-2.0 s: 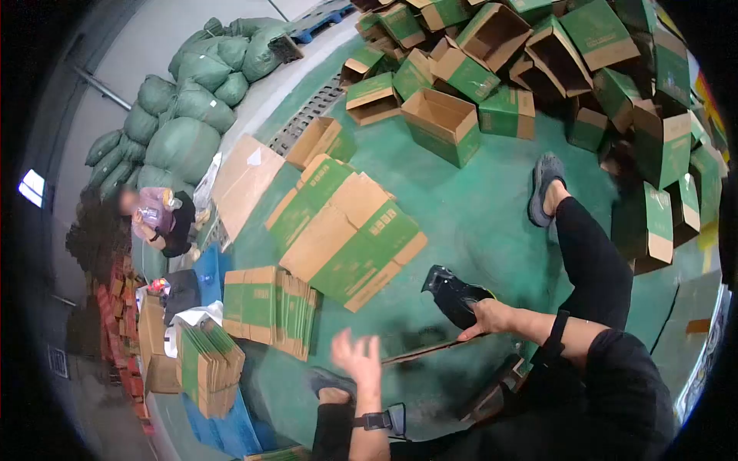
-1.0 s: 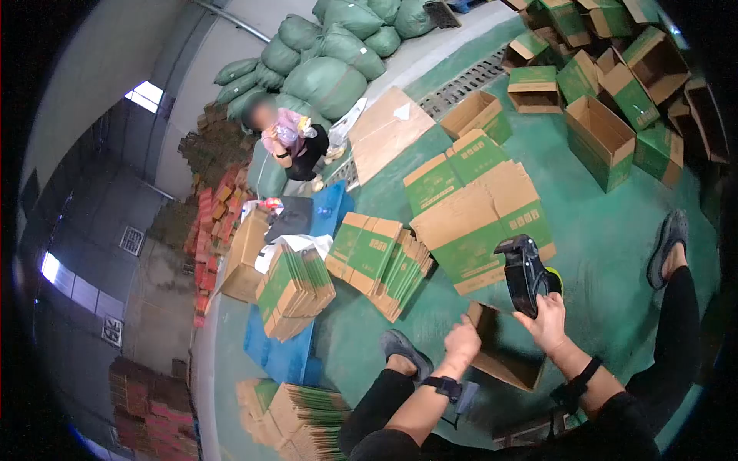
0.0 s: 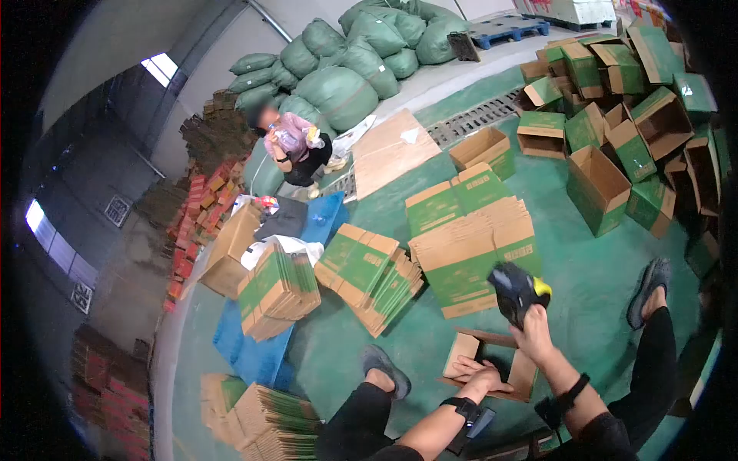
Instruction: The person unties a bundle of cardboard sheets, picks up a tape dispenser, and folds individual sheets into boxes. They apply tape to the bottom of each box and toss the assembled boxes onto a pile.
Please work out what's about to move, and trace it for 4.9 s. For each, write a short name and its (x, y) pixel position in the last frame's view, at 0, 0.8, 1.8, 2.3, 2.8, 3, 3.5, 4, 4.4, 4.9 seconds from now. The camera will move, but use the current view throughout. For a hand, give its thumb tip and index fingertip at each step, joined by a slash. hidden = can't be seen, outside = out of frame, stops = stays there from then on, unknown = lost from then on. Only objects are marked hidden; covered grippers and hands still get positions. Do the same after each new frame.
black tape dispenser with yellow tape roll: (519, 293) (510, 320) (498, 336) (496, 335) (497, 334) (497, 332) (498, 332) (499, 332) (506, 332) (523, 324)
left hand: (512, 390)/(483, 359) (460, 369)/(447, 363) (488, 346)/(480, 322) (488, 348)/(478, 329) (491, 345)/(481, 325) (492, 344)/(481, 324) (480, 392)/(479, 373) (422, 324)/(440, 312) (395, 307)/(404, 301) (444, 344)/(445, 329)
right hand: (511, 330)/(517, 319) (508, 352)/(513, 341) (507, 359)/(509, 352) (505, 360)/(509, 353) (506, 358)/(510, 352) (505, 361)/(510, 354) (510, 355)/(511, 350) (509, 356)/(509, 350) (512, 358)/(515, 353) (514, 356)/(518, 344)

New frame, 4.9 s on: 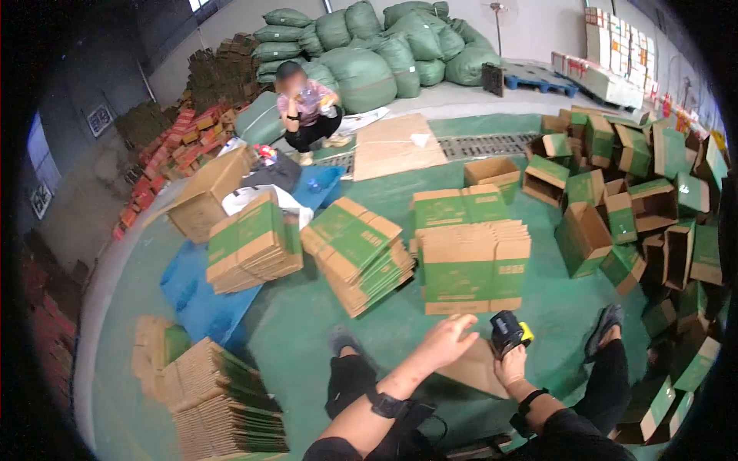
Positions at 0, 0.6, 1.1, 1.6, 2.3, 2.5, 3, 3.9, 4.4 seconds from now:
black tape dispenser with yellow tape roll: (509, 333) (498, 336) (490, 332) (493, 332) (495, 330) (497, 321) (477, 317) (431, 294) (417, 326)
green and brown cardboard box: (475, 366) (471, 363) (482, 356) (477, 357) (469, 356) (465, 358) (467, 352) (483, 361) (491, 374)
left hand: (474, 331)/(472, 318) (487, 371)/(494, 348) (500, 381)/(509, 363) (467, 381)/(477, 348) (465, 382)/(477, 350) (461, 381)/(471, 349) (462, 375)/(463, 356) (463, 378)/(465, 350) (463, 377)/(467, 356)
right hand: (496, 361)/(502, 351) (495, 359)/(496, 357) (488, 360)/(493, 351) (496, 358)/(497, 357) (493, 356)/(493, 347) (496, 347)/(498, 344) (485, 342)/(489, 334) (439, 306)/(445, 291) (399, 312)/(409, 312)

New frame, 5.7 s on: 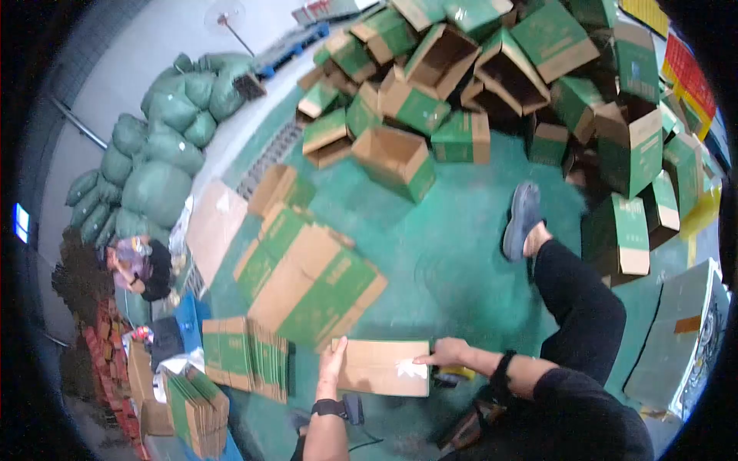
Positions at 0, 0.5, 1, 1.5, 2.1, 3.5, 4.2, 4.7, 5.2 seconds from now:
black tape dispenser with yellow tape roll: (453, 373) (469, 284) (439, 261) (399, 343) (401, 317) (344, 309) (377, 319) (428, 295) (361, 352)
green and brown cardboard box: (382, 368) outside (387, 12) (389, 41) (389, 41) (389, 41) (389, 41) (389, 41) hidden
green and brown cardboard box: (317, 288) (317, 288) (323, 294) (387, 376) (393, 373) (383, 372) (393, 361) stops
left hand: (346, 333)/(335, 337) (307, 225)/(282, 208) (312, 317)/(295, 306) (380, 385)/(376, 379) (328, 387)/(313, 382) (419, 379)/(388, 357) (352, 356)/(334, 350) (349, 357)/(332, 352) (344, 353)/(346, 347)
right hand: (415, 361)/(438, 353) (489, 264)/(482, 249) (460, 261)/(441, 268) (423, 379)/(427, 351) (417, 360)/(421, 338) (377, 338)/(371, 329) (394, 354)/(389, 340) (412, 327)/(417, 315) (385, 352)/(382, 348)

